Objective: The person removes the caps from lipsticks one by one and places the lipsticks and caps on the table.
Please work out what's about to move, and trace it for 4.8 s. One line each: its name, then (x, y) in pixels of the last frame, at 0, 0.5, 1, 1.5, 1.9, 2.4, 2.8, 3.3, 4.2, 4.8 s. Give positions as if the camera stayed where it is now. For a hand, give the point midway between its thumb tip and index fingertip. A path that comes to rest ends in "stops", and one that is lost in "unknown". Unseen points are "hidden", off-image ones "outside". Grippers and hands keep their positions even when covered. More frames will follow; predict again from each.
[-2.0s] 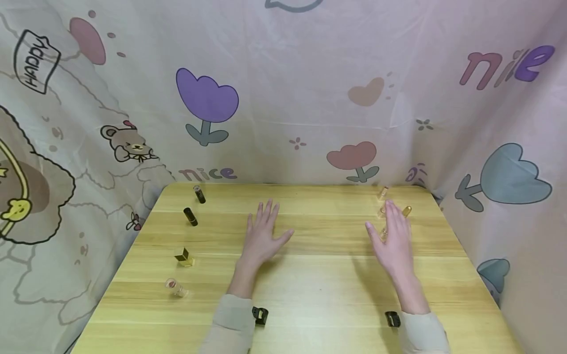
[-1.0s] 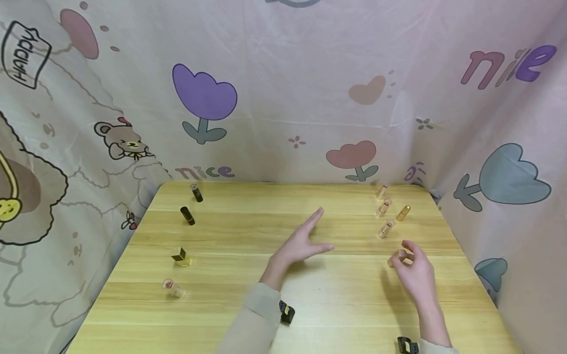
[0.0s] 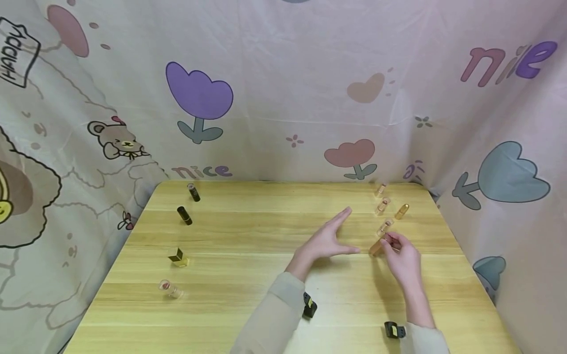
rose-gold lipstick: (376, 249) (361, 230) (344, 222) (337, 218) (331, 216) (322, 214) (312, 215) (290, 212) (274, 200) (275, 193)
rose-pink lipstick cap: (385, 240) (370, 222) (355, 216) (348, 213) (342, 211) (333, 210) (341, 205) (348, 200) (321, 195) (310, 191)
left hand: (352, 230) (358, 227) (351, 220) (341, 217) (333, 216) (323, 214) (308, 218) (288, 215) (274, 201) (273, 193)
right hand: (382, 239) (365, 220) (354, 210) (345, 209) (339, 208) (330, 208) (340, 203) (347, 198) (315, 193) (303, 189)

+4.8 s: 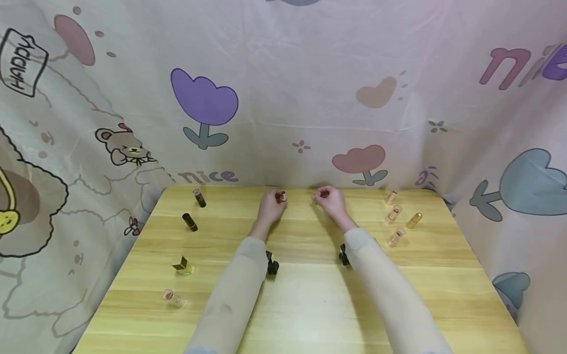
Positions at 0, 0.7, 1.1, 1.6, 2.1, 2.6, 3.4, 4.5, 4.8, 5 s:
left hand: (279, 198) (278, 194) (279, 194) (277, 193) (279, 188) (288, 194) (326, 212) (361, 223) (369, 225) (372, 225)
right hand: (310, 195) (310, 193) (311, 191) (318, 187) (338, 187) (369, 193) (409, 217) (396, 232) (393, 231) (390, 229)

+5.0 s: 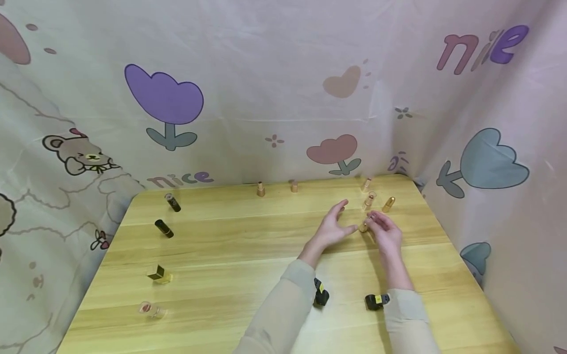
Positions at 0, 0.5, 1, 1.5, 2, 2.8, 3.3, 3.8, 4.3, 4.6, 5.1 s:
shiny pale-gold lipstick: (365, 225) (353, 220) (348, 220) (345, 219) (342, 218) (325, 218) (311, 213) (283, 207) (261, 204) (257, 201) (258, 206)
clear lipstick cap: (370, 219) (360, 216) (356, 216) (354, 215) (353, 213) (371, 210) (356, 207) (338, 196) (316, 193) (308, 193) (295, 202)
left hand: (349, 214) (349, 217) (347, 220) (345, 220) (342, 219) (322, 221) (309, 216) (282, 209) (258, 205) (254, 204) (254, 207)
right hand: (366, 217) (359, 214) (355, 211) (354, 211) (352, 211) (372, 204) (356, 202) (334, 193) (311, 189) (301, 190) (289, 202)

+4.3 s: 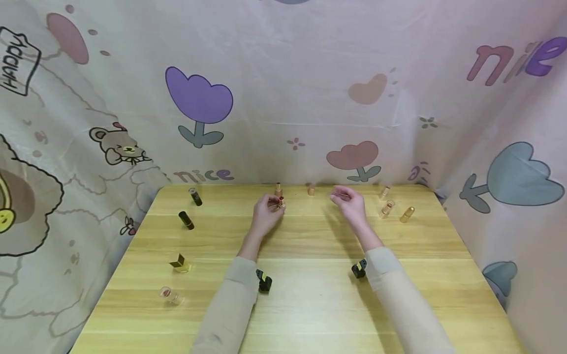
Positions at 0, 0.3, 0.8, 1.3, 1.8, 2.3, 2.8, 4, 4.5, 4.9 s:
clear lipstick cap: (334, 197) (326, 197) (313, 204) stops
shiny copper lipstick: (386, 210) (386, 210) (386, 210) (386, 210) (386, 210) hidden hidden (386, 210) (376, 205) (360, 207)
clear pinkish lipstick cap: (390, 206) (390, 206) (390, 206) (390, 206) (390, 206) hidden hidden (389, 204) (381, 200) (367, 202)
right hand: (329, 193) (319, 193) (307, 204) (305, 203) (321, 194) (360, 187) (393, 194) (385, 203) (376, 200) (365, 198)

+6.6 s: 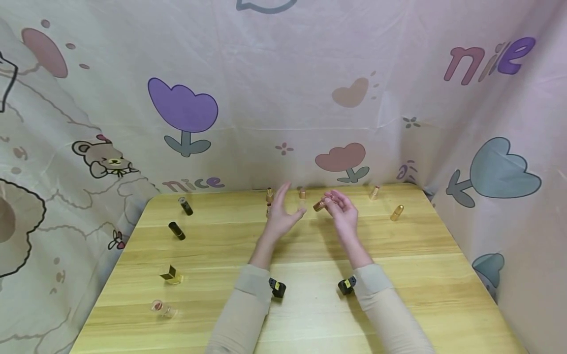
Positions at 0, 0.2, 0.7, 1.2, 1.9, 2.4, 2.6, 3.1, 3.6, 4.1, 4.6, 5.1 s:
shiny copper lipstick: (319, 206) (316, 206) (311, 207) (306, 208) (304, 208) (303, 207) (303, 207) (301, 208) (299, 209) (297, 207) (292, 206) (287, 206)
clear pinkish lipstick cap: (326, 201) (324, 201) (318, 203) (314, 204) (312, 204) (312, 203) (312, 203) (314, 201) (316, 201) (316, 202) (312, 206) (308, 212)
left hand: (292, 196) (298, 199) (305, 204) (305, 208) (302, 209) (302, 209) (302, 209) (299, 211) (297, 211) (294, 209) (289, 210) (284, 209)
right hand: (324, 196) (322, 196) (316, 197) (312, 199) (310, 199) (310, 199) (310, 198) (313, 196) (317, 194) (314, 198) (308, 204) (304, 209)

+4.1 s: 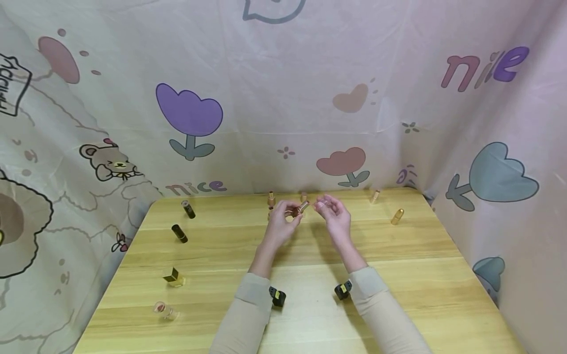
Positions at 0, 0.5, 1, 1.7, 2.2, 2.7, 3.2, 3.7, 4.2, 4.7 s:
shiny copper lipstick: (299, 209) (294, 209) (289, 209) (280, 211) (273, 213) (269, 215) (267, 219) (269, 220) stops
clear pinkish lipstick cap: (317, 205) (313, 209) (310, 215) (305, 222) stops
left hand: (295, 212) (291, 212) (286, 212) (278, 213) (271, 216) (267, 219) (265, 223) (266, 224) stops
right hand: (316, 201) (310, 207) (305, 212) (299, 220) (298, 224) (298, 227) (298, 228) (301, 220) (328, 206) (364, 206)

